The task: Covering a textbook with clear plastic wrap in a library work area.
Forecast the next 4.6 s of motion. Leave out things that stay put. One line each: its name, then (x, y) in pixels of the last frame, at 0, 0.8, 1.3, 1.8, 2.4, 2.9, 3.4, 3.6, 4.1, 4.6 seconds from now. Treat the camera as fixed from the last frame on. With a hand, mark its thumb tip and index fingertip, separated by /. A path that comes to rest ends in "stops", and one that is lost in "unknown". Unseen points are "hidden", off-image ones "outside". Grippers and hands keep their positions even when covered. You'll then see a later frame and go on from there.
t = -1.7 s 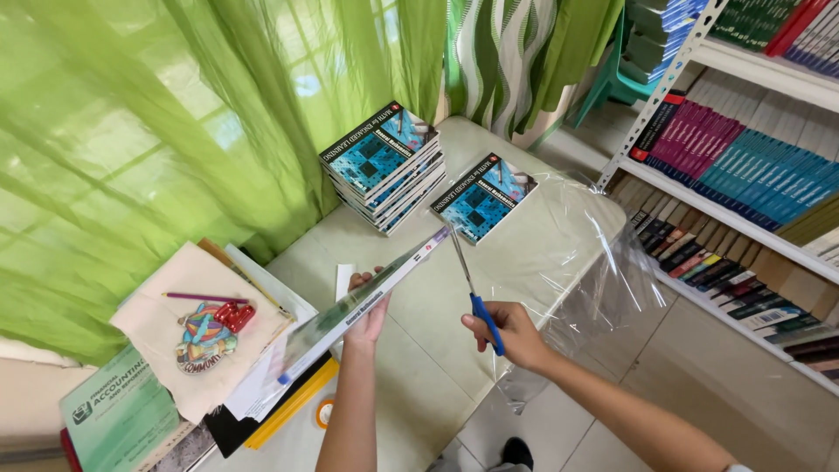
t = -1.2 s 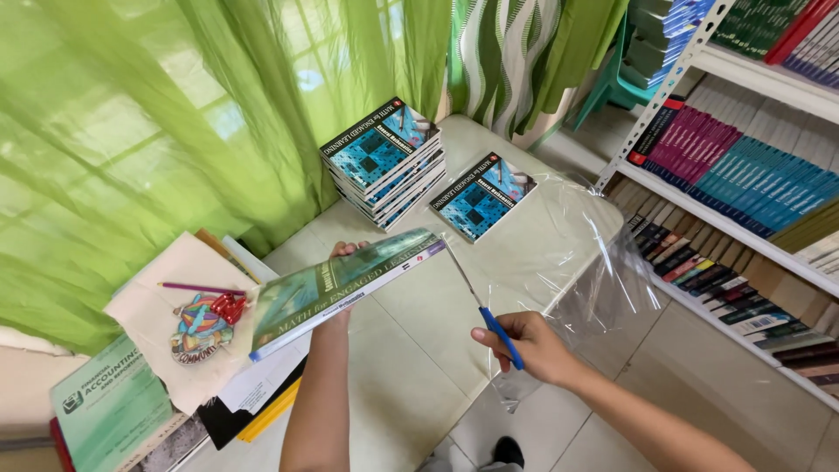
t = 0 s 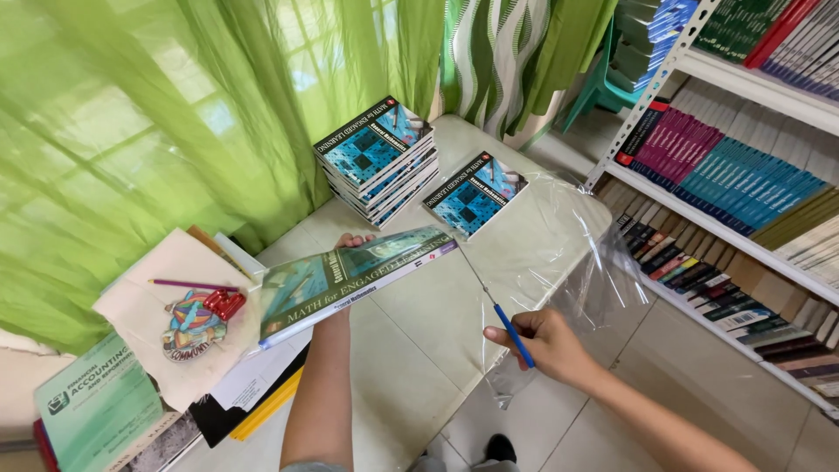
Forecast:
math textbook in clear plastic cover: (354, 281) (345, 286) (337, 282) (337, 272) (341, 265) (340, 264) (361, 268) (383, 254) (422, 267) (427, 251)
blue-handled scissors: (494, 303) (494, 318) (494, 321) (500, 316) (505, 308) (503, 304) (513, 287) (448, 286) (475, 235) (520, 220)
left hand: (326, 262)/(349, 244) (306, 265)/(333, 246) (280, 252)/(315, 242) (294, 229)/(327, 218) (289, 208)/(330, 209) (296, 209)/(330, 209) (318, 243)/(350, 224) (374, 247)/(375, 238) (402, 284)/(396, 273) (395, 270)/(390, 266)
right hand: (489, 331)/(518, 358) (493, 345)/(520, 373) (493, 347)/(516, 373) (499, 344)/(527, 370) (504, 336)/(528, 359) (504, 333)/(536, 354) (488, 296)/(504, 283) (422, 302)/(440, 272) (460, 258)/(478, 251) (504, 223)/(504, 245)

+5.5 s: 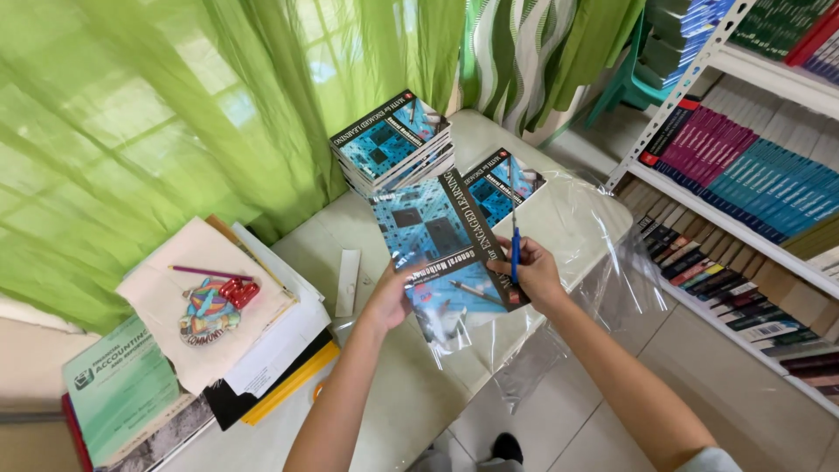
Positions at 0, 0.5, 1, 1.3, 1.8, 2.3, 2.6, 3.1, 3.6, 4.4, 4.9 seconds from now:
math textbook in clear plastic cover: (446, 256) (378, 237) (362, 232) (362, 232) (364, 227) (364, 227) (363, 225) (354, 225) stops
blue-handled scissors: (515, 232) (513, 264) (507, 326) (502, 322) (501, 313) (497, 312) (497, 313) (499, 319) (492, 306) stops
left hand: (407, 254)/(420, 252) (365, 261)/(347, 238) (345, 259)/(330, 239) (346, 258)/(329, 238) (347, 255)/(331, 236) (348, 253)/(331, 232) (348, 252)/(331, 233) (340, 250)/(325, 233) stops
right hand: (493, 264)/(512, 258) (520, 286)/(508, 306) (527, 339)/(529, 372) (516, 334)/(526, 363) (513, 327)/(524, 354) (506, 329)/(521, 354) (506, 331)/(521, 353) (508, 335)/(524, 359) (500, 325)/(514, 347) stops

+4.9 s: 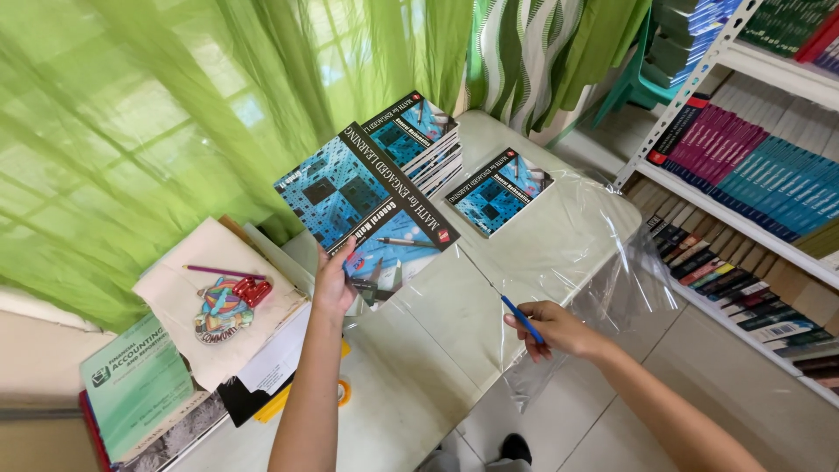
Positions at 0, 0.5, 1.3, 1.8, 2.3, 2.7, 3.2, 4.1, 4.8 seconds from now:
math textbook in clear plastic cover: (366, 214) (366, 213) (361, 224) (377, 243) (379, 240) (376, 240) (372, 239) (340, 241) (327, 244)
blue-handled scissors: (502, 296) (501, 295) (503, 285) (488, 266) (474, 249) (471, 243) (471, 244) (482, 274) (469, 291)
left hand: (350, 240)/(333, 223) (351, 240)/(335, 223) (367, 255)/(367, 244) (396, 274)/(397, 256) (400, 271)/(400, 256) (401, 271)/(405, 255) (398, 268)/(402, 253) (368, 257)/(364, 231) (359, 252)/(351, 236)
right hand: (509, 316)/(524, 337) (506, 315)/(524, 335) (506, 301)/(512, 326) (487, 280)/(495, 306) (466, 267)/(474, 288) (462, 264)/(474, 286) (463, 265)/(476, 288) (490, 297)/(495, 329) (473, 318)/(483, 341)

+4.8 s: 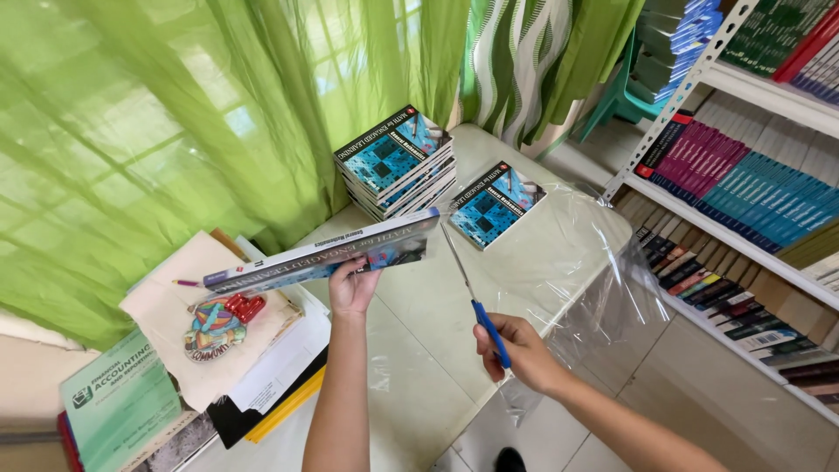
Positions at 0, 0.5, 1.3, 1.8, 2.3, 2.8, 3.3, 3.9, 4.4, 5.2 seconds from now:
math textbook in clear plastic cover: (328, 254) (331, 259) (338, 266) (338, 266) (339, 266) (339, 275) (341, 283) (347, 282) stops
blue-handled scissors: (473, 300) (478, 295) (483, 292) (492, 295) (492, 297) (490, 309) (485, 325) (492, 324) (496, 327) (503, 325)
left hand: (360, 263)/(352, 246) (365, 266)/(358, 249) (364, 271)/(352, 249) (354, 265)/(340, 261) (340, 262)/(335, 254) (322, 236)/(330, 241) (302, 244)/(327, 239) (302, 247)/(332, 239) stops
right hand: (478, 326)/(488, 350) (478, 323)/(488, 346) (495, 315)/(502, 344) (499, 319)/(510, 351) (492, 324)/(505, 351) (497, 334)/(510, 365) (491, 353)/(507, 379) (494, 352)/(506, 375) (502, 352)/(519, 379) (504, 349)/(520, 375)

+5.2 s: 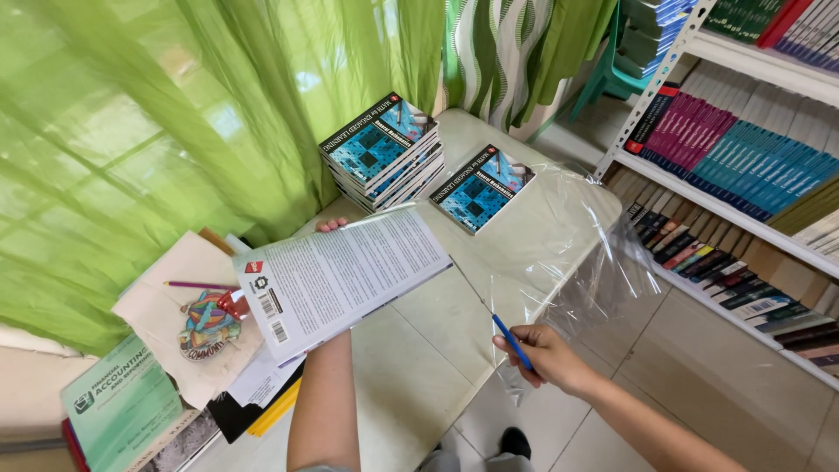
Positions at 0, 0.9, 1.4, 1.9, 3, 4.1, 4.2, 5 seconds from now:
math textbook in clear plastic cover: (342, 281) (384, 301) (399, 303) (414, 295) (422, 319) stops
blue-handled scissors: (493, 315) (481, 288) (475, 283) (477, 273) stops
left hand: (288, 249)/(325, 237) (353, 276)/(370, 275) (393, 292)/(396, 292) (410, 313)/(412, 302) (411, 319)/(405, 300) (466, 307)/(421, 311) (457, 313)/(434, 313) (442, 312)/(436, 321)
right hand: (499, 336)/(516, 362) (486, 299)/(495, 287) (500, 290)/(495, 291) (492, 240)/(462, 264) (414, 313)/(397, 274) (455, 344)/(450, 318) (451, 349)/(442, 318) (455, 339)/(446, 323)

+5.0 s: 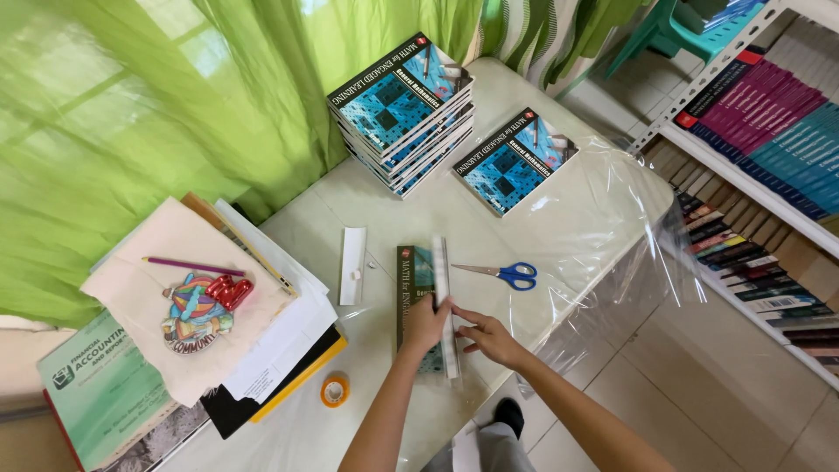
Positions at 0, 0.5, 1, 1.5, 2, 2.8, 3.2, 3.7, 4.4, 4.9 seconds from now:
left hand: (449, 298)/(441, 305) (451, 302)/(445, 307) (426, 302)/(421, 294) (351, 314)/(355, 310) (368, 317)/(347, 312) (366, 320)/(340, 308) (428, 330)/(432, 316) (447, 327)/(447, 290) (452, 327)/(459, 285) (452, 325)/(461, 283)
right hand: (461, 328)/(452, 308) (468, 315)/(464, 305) (476, 319)/(479, 313) (490, 325)/(491, 301) (463, 326)/(451, 300) (432, 342)/(421, 314) (438, 340)/(429, 315) (464, 313)/(456, 303) (486, 244)/(490, 239) (483, 239)/(490, 235)

